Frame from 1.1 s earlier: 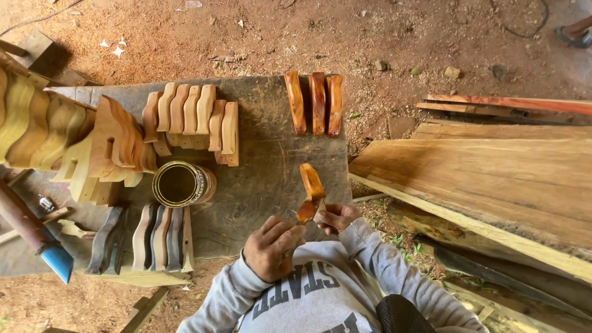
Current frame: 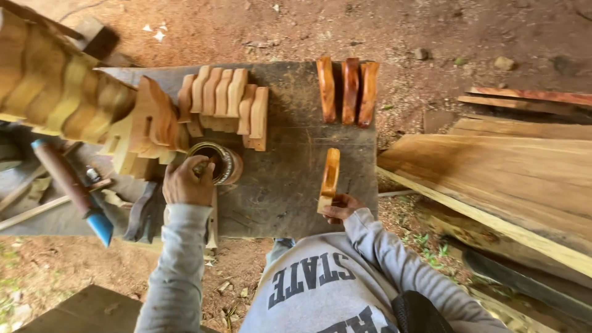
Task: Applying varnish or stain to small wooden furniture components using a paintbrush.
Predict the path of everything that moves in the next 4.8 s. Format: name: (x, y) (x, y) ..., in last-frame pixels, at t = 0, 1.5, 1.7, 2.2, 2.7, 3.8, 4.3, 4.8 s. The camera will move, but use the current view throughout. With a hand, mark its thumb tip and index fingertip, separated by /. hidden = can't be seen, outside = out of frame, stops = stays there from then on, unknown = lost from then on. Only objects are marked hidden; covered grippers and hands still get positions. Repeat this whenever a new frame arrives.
small paintbrush: (204, 167) (162, 183) (182, 180) (203, 228) (284, 252) (274, 302) (283, 299) (286, 297)
curved wooden piece, partly varnished: (329, 180) (277, 199) (277, 199) (277, 199) (306, 197) (288, 247) (287, 252) (291, 249)
left hand: (212, 168)/(205, 163) (160, 176)/(150, 178) (184, 187)/(186, 182) (197, 244)/(196, 236) (277, 266)/(276, 255) (277, 311)/(273, 304) (285, 306)/(281, 300) (285, 302)/(283, 296)
right hand: (321, 209)/(328, 201) (250, 204)/(225, 164) (253, 203)/(225, 165) (259, 178)/(235, 154) (342, 168)/(317, 162) (318, 215)/(303, 208) stops

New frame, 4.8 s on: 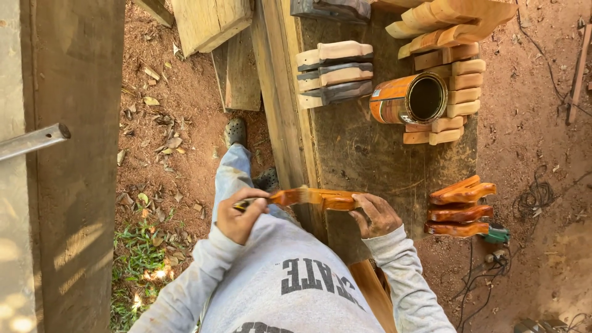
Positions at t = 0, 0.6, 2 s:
small paintbrush: (273, 199) (281, 194) (300, 198)
left hand: (267, 199)/(271, 194) (267, 194)/(271, 189) (294, 199)/(300, 194)

